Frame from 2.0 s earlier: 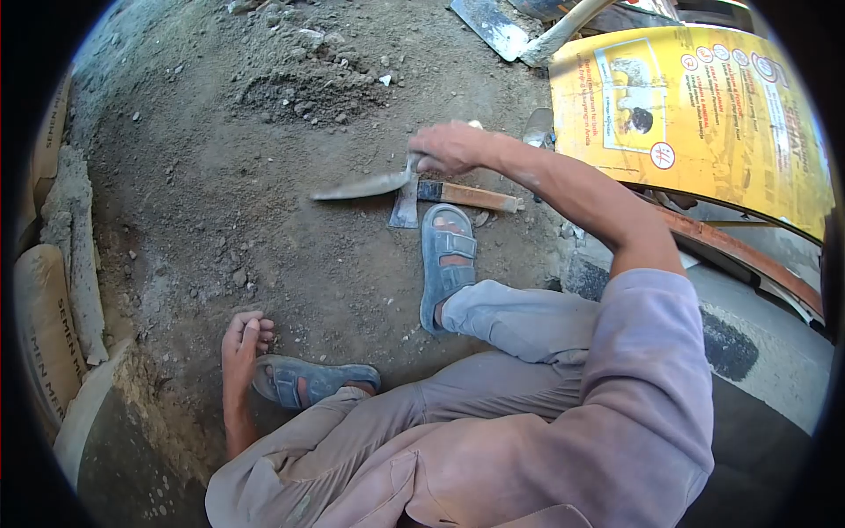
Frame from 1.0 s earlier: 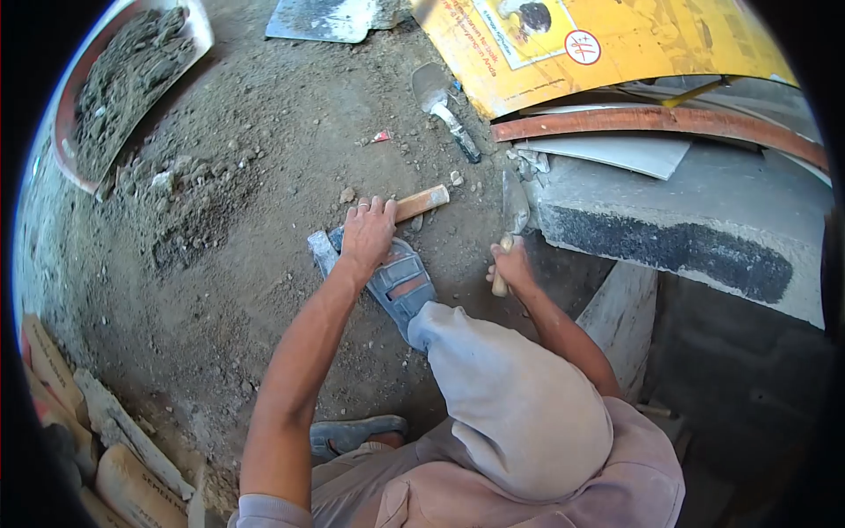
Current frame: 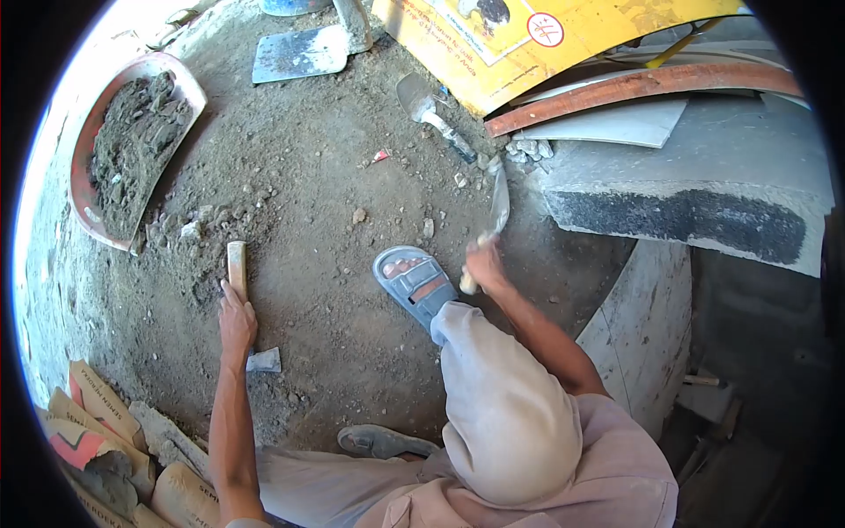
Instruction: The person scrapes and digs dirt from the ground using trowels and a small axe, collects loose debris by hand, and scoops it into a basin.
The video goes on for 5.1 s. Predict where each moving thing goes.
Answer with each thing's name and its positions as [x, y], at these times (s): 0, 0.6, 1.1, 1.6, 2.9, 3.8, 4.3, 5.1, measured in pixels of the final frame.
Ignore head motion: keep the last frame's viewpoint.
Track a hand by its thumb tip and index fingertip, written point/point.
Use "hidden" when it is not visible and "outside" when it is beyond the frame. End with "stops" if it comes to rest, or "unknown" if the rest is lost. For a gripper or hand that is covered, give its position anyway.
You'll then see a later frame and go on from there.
pointed trowel with light wooden handle: [494, 224] [511, 231] [481, 184] [451, 184] [417, 203] [451, 230] [425, 189] [440, 283]
rounded trowel with dark cement-crusted handle: [432, 115] [432, 115] [432, 115] [432, 115] [402, 109] [236, 253] [291, 338] [277, 316]
left hand: [243, 306]/[220, 283] [247, 306]/[221, 284] [247, 305]/[221, 282] [247, 306]/[222, 283] [361, 133]/[355, 107] [222, 314]/[218, 304] [272, 395]/[264, 381] [265, 372]/[269, 367]
right hand: [477, 245]/[490, 236] [487, 255]/[501, 243] [456, 177]/[460, 180] [443, 189]/[440, 198] [398, 225]/[419, 209] [409, 237]/[421, 235] [377, 206]/[390, 203] [446, 332]/[449, 331]

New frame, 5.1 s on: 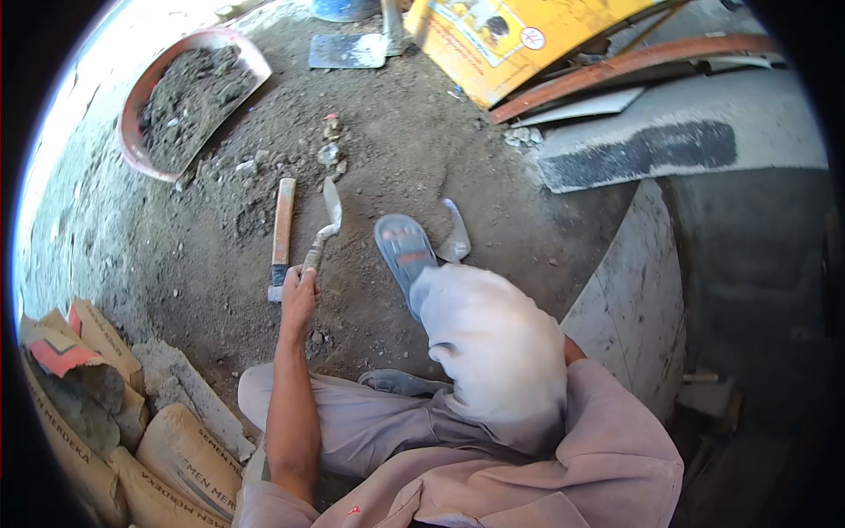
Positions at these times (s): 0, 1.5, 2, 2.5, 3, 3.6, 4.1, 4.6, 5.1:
pointed trowel with light wooden handle: [454, 243] [323, 188] [350, 198] stops
small axe with wooden handle: [281, 243] [281, 243] [299, 253] [298, 203] [408, 126] [399, 114] [420, 132] [431, 136] [482, 135]
rounded trowel with dark cement-crusted handle: [326, 230] [285, 179] [215, 247] [186, 226] [191, 227] stops
left hand: [312, 268]/[314, 271] [270, 230]/[276, 233] [191, 269]/[181, 274] [171, 195]/[164, 206] [173, 195]/[167, 207] [175, 183]/[170, 196] [182, 183]/[176, 196] [180, 177]/[172, 190] [178, 176]/[172, 191]
right hand: [467, 265]/[467, 269] [298, 238]/[282, 224] [303, 245]/[301, 241] [312, 191]/[318, 187] [413, 136]/[419, 123] [409, 124]/[416, 113] [428, 142]/[436, 132] [440, 159]/[448, 152] [456, 157]/[462, 150]

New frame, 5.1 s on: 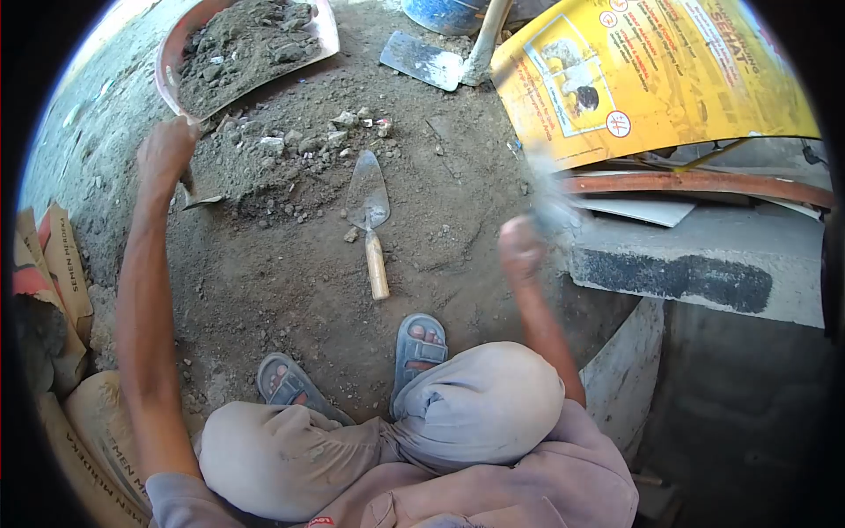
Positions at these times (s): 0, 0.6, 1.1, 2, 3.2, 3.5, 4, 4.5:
small axe with wooden handle: [541, 211] [485, 233] [513, 240] [578, 200] [614, 201] [450, 174] [422, 156] [432, 133]
left hand: [193, 124]/[181, 137] [192, 125]/[179, 136] [187, 127]/[177, 138] [187, 126]/[176, 138] [191, 127]/[176, 143] [170, 140]/[158, 154] [162, 130]/[153, 147] [164, 136]/[157, 150]
right hand: [507, 226]/[515, 219] [479, 262]/[489, 259] [490, 268]/[498, 266] [515, 245]/[521, 248] [503, 184]/[508, 182] [455, 226]/[462, 224] [434, 200]/[444, 197] [435, 177]/[441, 176]

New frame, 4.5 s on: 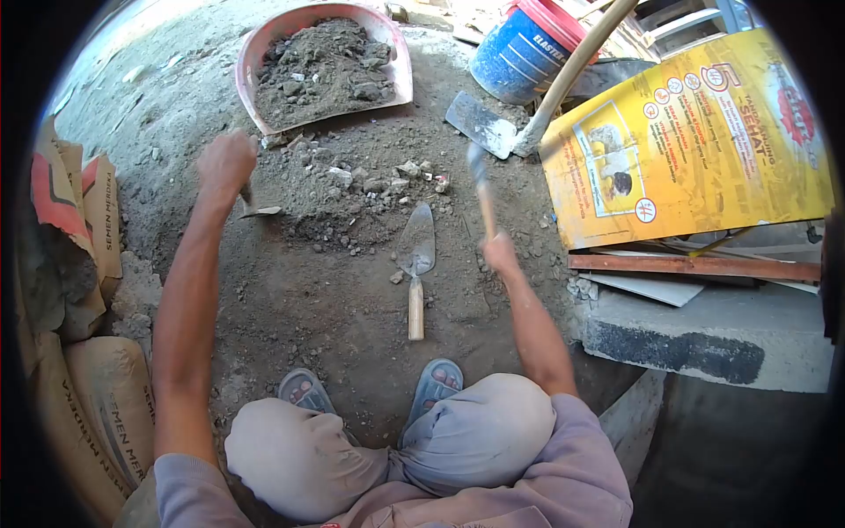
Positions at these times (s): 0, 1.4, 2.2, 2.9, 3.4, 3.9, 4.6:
small axe with wooden handle: [485, 198] [531, 223] [629, 296] [473, 291] [594, 359] [657, 377] [505, 334]
right hand: [481, 239]/[485, 239] [515, 288]/[520, 288] [517, 238]/[519, 240] [468, 345]/[470, 344] [503, 336]/[507, 332] [541, 339]/[556, 328] [484, 375]/[488, 369]

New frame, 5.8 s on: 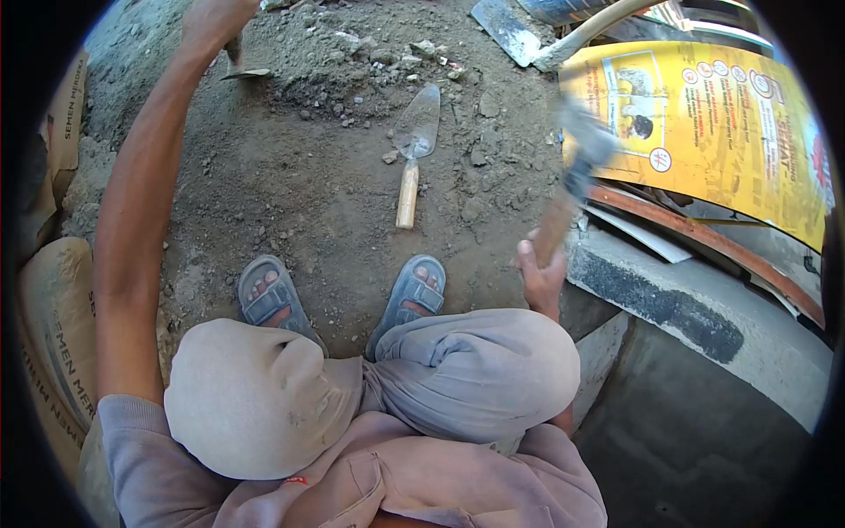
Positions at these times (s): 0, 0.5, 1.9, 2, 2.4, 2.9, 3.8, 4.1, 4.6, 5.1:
pointed trowel with light wooden handle: [415, 150] [415, 150] [343, 116] [343, 118] [343, 119] [340, 119] [337, 124] [335, 125] [337, 123] [329, 130]
small axe with wooden handle: [568, 191] [451, 203] [611, 246] [590, 294] [597, 275] [593, 248] [483, 266] [449, 278] [450, 282] [440, 301]
rounded trowel with dark cement-crusted handle: [236, 58] hidden [266, 129] stops
left hand: outside [275, 68]/[262, 69] [315, 173]/[319, 161] [314, 177]/[321, 164] [310, 183]/[324, 162] [306, 172]/[323, 157] [299, 172]/[313, 149] [302, 170]/[313, 146] [301, 168]/[311, 137] [296, 180]/[311, 148]
right hand: [516, 241]/[521, 237] [455, 247]/[464, 233] [523, 252]/[524, 250] [509, 260]/[510, 256] [518, 268]/[518, 274] [515, 252]/[519, 260] [480, 307]/[486, 299] [465, 302]/[469, 294] [493, 286]/[497, 279] [484, 294]/[486, 283]

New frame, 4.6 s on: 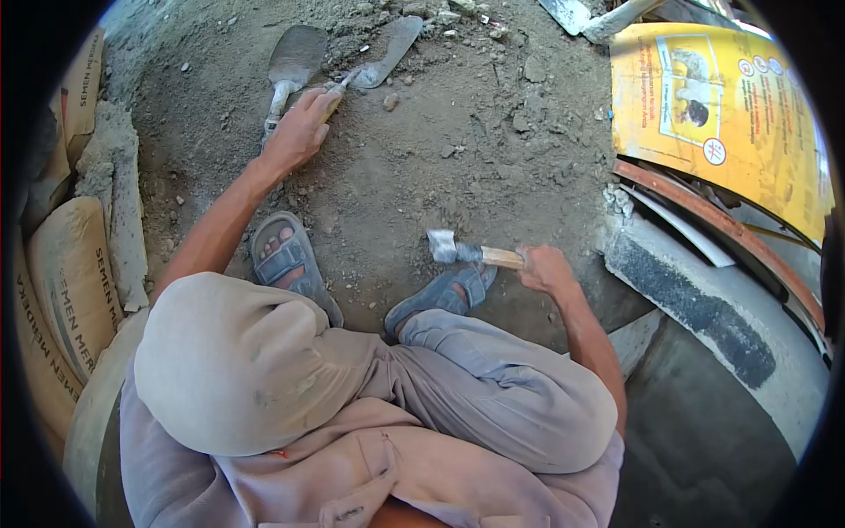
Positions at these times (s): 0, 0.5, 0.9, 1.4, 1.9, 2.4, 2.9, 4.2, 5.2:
pointed trowel with light wooden handle: [364, 75] [356, 82] [332, 100] [335, 102] [331, 109] [319, 110] [322, 112] [398, 180] [452, 204]
small axe with wooden handle: [481, 255] [466, 274] [458, 232] [450, 267] [487, 168] [418, 206] [425, 255] [541, 215] [583, 231]
left hand: [322, 120]/[334, 88] [315, 132]/[333, 100] [293, 156]/[300, 118] [301, 162]/[300, 125] [301, 161]/[299, 129] [287, 155]/[286, 127] [294, 162]/[291, 133] [346, 231]/[357, 192] [429, 199]/[418, 190]
right hand: [527, 264]/[531, 257] [515, 271]/[519, 260] [499, 251]/[501, 238] [490, 241]/[493, 228] [512, 205]/[516, 195] [472, 227]/[474, 216] [482, 254]/[481, 240] [529, 252]/[537, 253] [581, 266]/[595, 259]

